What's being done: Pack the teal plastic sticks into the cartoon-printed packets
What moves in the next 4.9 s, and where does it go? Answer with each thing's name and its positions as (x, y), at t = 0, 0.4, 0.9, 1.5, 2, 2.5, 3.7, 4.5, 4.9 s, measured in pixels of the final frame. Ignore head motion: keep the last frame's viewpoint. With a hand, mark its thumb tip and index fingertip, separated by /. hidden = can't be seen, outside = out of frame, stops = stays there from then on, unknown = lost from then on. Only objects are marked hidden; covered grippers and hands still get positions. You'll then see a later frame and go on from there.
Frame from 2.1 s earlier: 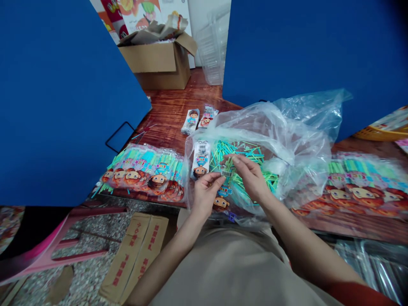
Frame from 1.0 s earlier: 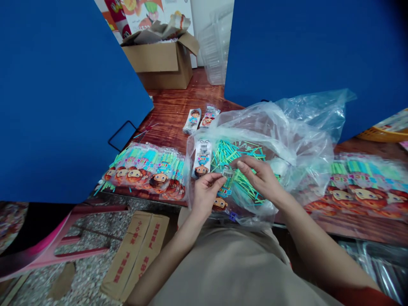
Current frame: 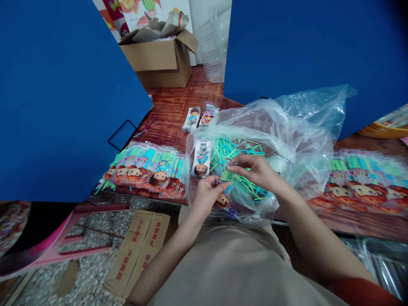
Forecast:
cartoon-printed packet: (225, 182) (226, 180) (225, 180) (224, 179) (164, 160) (162, 167) (159, 169) stops
cartoon-printed packet: (202, 157) (202, 157) (202, 157) (202, 157) (202, 157) (202, 157) (200, 159) (232, 199) (223, 198)
left hand: (234, 182)/(225, 185) (234, 182)/(227, 182) (234, 182)/(226, 182) (231, 182)/(227, 179) (171, 160)/(163, 161) (160, 166)/(155, 161) (196, 158)/(187, 145) (235, 185)/(235, 188) (227, 182)/(224, 186)
right hand: (228, 171)/(228, 168) (230, 170)/(230, 156) (227, 168)/(230, 154) (226, 173)/(230, 156) (227, 172)/(226, 166) (218, 174)/(218, 171) (208, 140)/(212, 142) (242, 179)/(245, 185) (248, 162)/(244, 162)

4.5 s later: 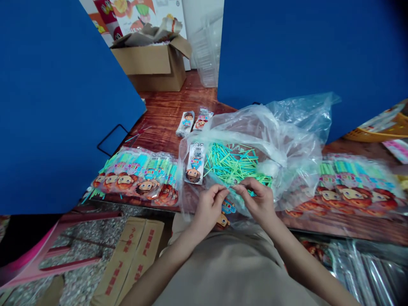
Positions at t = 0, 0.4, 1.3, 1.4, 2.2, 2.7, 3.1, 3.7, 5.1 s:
cartoon-printed packet: (226, 207) (217, 206) (215, 207) (215, 207) (217, 205) (218, 203) (220, 203) (222, 204) (217, 195)
bunch of green and teal sticks: hidden hidden hidden hidden (245, 154) (251, 154) (254, 157) (239, 166) (220, 181)
left hand: (229, 192)/(229, 195) (221, 189)/(218, 193) (218, 187)/(217, 192) (217, 186)/(216, 191) (220, 185)/(219, 190) (219, 186)/(219, 189) (222, 186)/(221, 189) (223, 185)/(223, 188) (217, 181)/(214, 180)
right hand: (235, 187)/(239, 192) (242, 168)/(238, 168) (243, 161)/(241, 159) (243, 158)/(242, 157) (239, 154)/(245, 160) (248, 150)/(245, 158) (256, 150)/(251, 158) (233, 164)/(228, 170) (222, 164)/(215, 166)

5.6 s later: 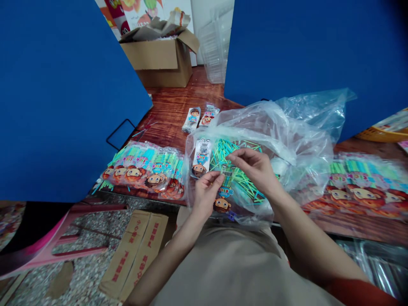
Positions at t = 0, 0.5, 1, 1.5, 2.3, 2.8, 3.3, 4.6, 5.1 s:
cartoon-printed packet: (225, 190) (225, 190) (224, 192) (224, 194) (230, 186) (229, 186) (231, 184) (201, 176) (146, 165)
bunch of green and teal sticks: (227, 181) (226, 181) (226, 184) (226, 186) (230, 179) (228, 178) (230, 176) (200, 168) hidden
left hand: (225, 175)/(223, 175) (223, 173)/(222, 174) (225, 176)/(224, 178) (226, 177)/(225, 180) (239, 187)/(233, 184) (236, 185)/(231, 182) (235, 186)/(230, 183) (202, 174)/(194, 175) (155, 162)/(149, 164)
right hand: (231, 157)/(231, 159) (232, 168)/(230, 165) (230, 176)/(232, 171) (230, 177)/(230, 176) (231, 180)/(231, 159) (229, 180)/(231, 162) (228, 180)/(231, 160) (235, 176)/(234, 165) (227, 183)/(225, 176)

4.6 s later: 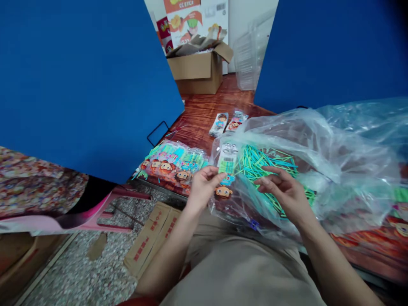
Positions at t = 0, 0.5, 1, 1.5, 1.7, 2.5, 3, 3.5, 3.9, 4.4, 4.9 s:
cartoon-printed packet: (226, 176) (176, 160) (180, 165) stops
cartoon-printed packet: (228, 153) (228, 153) (228, 153) (228, 153) (222, 161) (257, 192) (298, 201) (264, 196) (243, 193) (230, 188) (229, 188)
left hand: (228, 173)/(219, 174) (184, 158)/(178, 159) (181, 157)/(177, 155) (208, 171)/(208, 172) (215, 174)/(215, 175) (257, 176)/(253, 185) (262, 181)/(252, 184) unknown
right hand: (262, 181)/(261, 170) (251, 187)/(249, 181) (241, 157)/(240, 154) (230, 150)/(233, 146) (233, 145)/(234, 146) (259, 171)/(266, 178) (263, 172)/(268, 176) (269, 157)/(264, 163) (264, 157)/(263, 154) (251, 157)/(252, 153) (253, 156)/(258, 158)

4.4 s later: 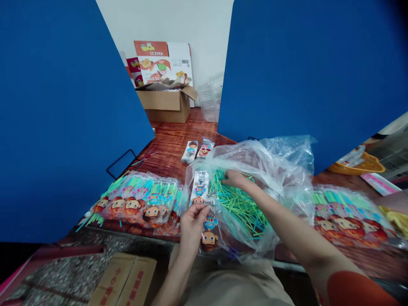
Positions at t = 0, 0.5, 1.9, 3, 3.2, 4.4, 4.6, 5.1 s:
cartoon-printed packet: (210, 224) (210, 225) (216, 225) (219, 224) (221, 222) (230, 226) stops
left hand: (210, 207)/(207, 209) (210, 207)/(208, 210) (215, 207)/(212, 210) (219, 207)/(217, 209) (222, 207)/(220, 209) (231, 210)/(228, 212) stops
right hand: (223, 182)/(224, 178) (225, 181)/(229, 182) (228, 185)/(232, 187) (237, 178)/(237, 180) (235, 182)/(237, 181) (236, 179)/(234, 182) (236, 181)/(230, 189) (238, 180)/(231, 187)

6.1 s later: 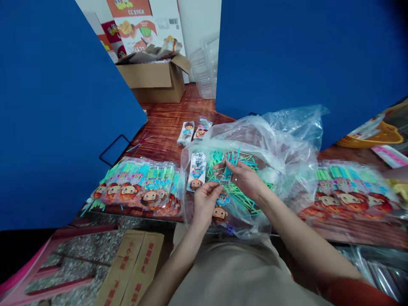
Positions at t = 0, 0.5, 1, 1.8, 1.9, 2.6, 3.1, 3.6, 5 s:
cartoon-printed packet: (221, 201) (222, 200) (219, 197) (222, 200) (222, 200) (228, 194) (228, 195) (226, 196) (138, 184)
bunch of teal sticks: (231, 166) (226, 169) (222, 182) (224, 193) (224, 193) (230, 187) (228, 188) (227, 189) hidden
left hand: (224, 186)/(221, 186) (225, 184)/(220, 184) (221, 183)/(216, 182) (225, 185)/(220, 184) (226, 186)/(221, 185) (237, 195)/(228, 194) (237, 194)/(226, 193) (231, 192)/(223, 195) (147, 183)/(143, 180)
right hand: (226, 162)/(223, 165) (227, 159)/(220, 165) (237, 163)/(231, 158) (227, 182)/(226, 175) (227, 184)/(227, 179) (233, 181)/(233, 180) (233, 183)/(232, 168) (230, 187)/(232, 167) (200, 162)/(201, 153)

